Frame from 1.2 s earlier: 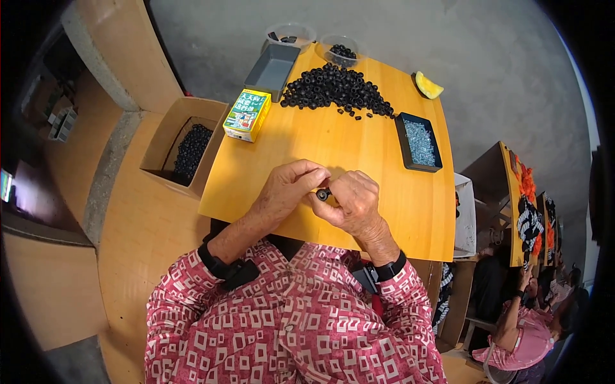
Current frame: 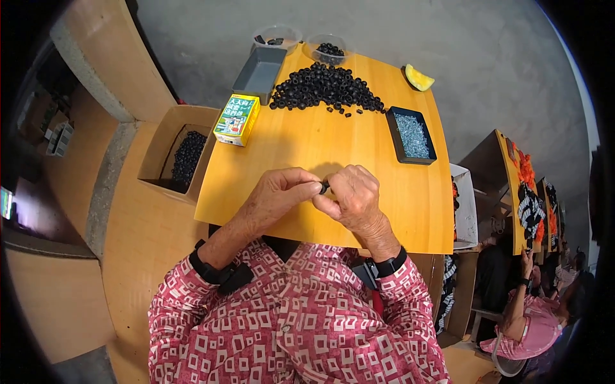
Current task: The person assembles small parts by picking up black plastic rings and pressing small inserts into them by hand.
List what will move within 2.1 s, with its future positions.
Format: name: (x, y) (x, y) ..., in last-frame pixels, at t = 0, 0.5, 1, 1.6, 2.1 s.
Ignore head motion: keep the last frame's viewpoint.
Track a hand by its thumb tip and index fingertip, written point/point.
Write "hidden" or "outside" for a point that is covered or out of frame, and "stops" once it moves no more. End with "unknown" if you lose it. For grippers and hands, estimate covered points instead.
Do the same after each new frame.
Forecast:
black plastic ring with insert: (324, 187) (331, 185) (326, 187) (316, 195) (303, 198)
left hand: (315, 186)/(318, 189) (318, 181)/(323, 186) (316, 184)/(320, 189) (309, 168)/(315, 171) (293, 147)/(340, 163)
right hand: (315, 189)/(334, 191) (319, 186)/(339, 188) (315, 189)/(332, 187) (305, 195)/(325, 196) (298, 191)/(307, 191)

